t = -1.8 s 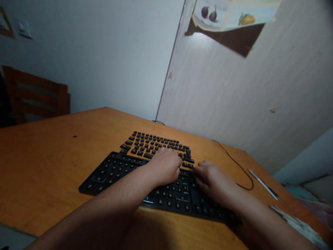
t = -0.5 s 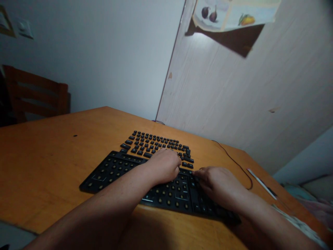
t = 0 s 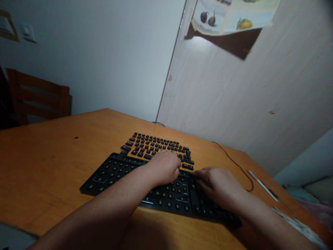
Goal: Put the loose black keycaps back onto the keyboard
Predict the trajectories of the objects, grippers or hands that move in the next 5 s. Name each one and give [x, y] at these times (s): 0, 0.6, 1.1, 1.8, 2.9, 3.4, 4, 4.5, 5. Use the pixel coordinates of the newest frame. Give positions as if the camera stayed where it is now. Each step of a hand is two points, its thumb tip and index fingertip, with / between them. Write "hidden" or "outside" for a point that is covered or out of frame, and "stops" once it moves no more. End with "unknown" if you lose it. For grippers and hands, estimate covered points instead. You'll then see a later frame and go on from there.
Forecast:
left hand: [176, 168]/[176, 172] [175, 167]/[177, 171] [169, 151]/[173, 152] [156, 126]/[159, 124] [121, 127]/[123, 125] [128, 141]/[124, 144] [127, 144]/[126, 148] [127, 145]/[124, 148] [129, 136]/[127, 140]
right hand: [202, 181]/[196, 183] [203, 179]/[195, 181] [209, 160]/[207, 160] [208, 164]/[209, 165] [209, 165]/[212, 167] [208, 165]/[210, 167] [209, 166]/[211, 168] [209, 167]/[211, 168] [216, 161]/[216, 160]

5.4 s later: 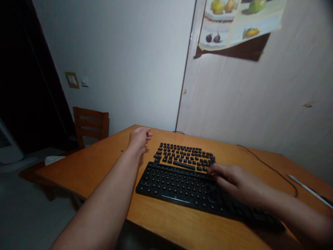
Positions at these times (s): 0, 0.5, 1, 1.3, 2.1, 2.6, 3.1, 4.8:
left hand: [150, 130]/[150, 131] [142, 136]/[144, 135] [150, 140]/[151, 139] [150, 140]/[152, 140] [152, 142]/[152, 143] [152, 144]/[153, 146] [153, 145]/[154, 148] [154, 145]/[156, 148]
right hand: [217, 179]/[210, 179] [180, 208]/[164, 199] [178, 205]/[164, 194] [177, 204]/[166, 198] [198, 172]/[188, 162] [198, 154]/[196, 155] [177, 143]/[178, 145] [161, 145]/[162, 147]

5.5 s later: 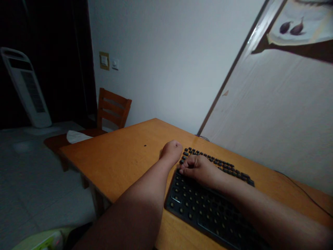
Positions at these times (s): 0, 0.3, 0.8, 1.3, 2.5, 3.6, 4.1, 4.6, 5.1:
right hand: [182, 172]/[183, 174] [181, 171]/[184, 175] [181, 172]/[183, 174] [182, 171]/[183, 175] [184, 170]/[182, 175] [191, 177]/[183, 179] [197, 148]/[197, 148] [190, 149]/[191, 148] [191, 147]/[193, 149]

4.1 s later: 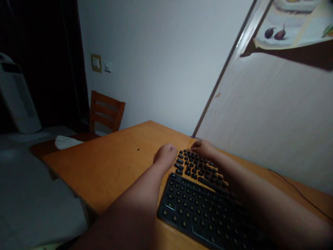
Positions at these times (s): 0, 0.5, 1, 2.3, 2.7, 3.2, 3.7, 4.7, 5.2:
small black keycap: [185, 151] [185, 150] [185, 149] [184, 178] stops
right hand: [192, 150]/[192, 150] [185, 151]/[186, 150] [186, 149]/[188, 151] [187, 181]/[188, 184] [186, 181]/[188, 185] [189, 186]/[187, 190] [189, 195]/[185, 191] [188, 182]/[185, 185] [189, 182]/[185, 183]

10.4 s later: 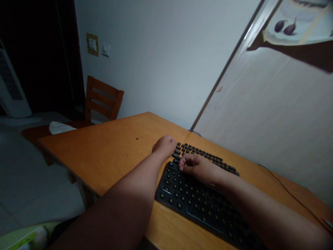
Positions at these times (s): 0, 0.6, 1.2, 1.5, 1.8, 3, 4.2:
right hand: [181, 170]/[182, 170] [182, 170]/[183, 169] [182, 170]/[184, 172] [183, 168]/[185, 170] [182, 169]/[185, 172] [189, 170]/[183, 172] [190, 175]/[181, 174]

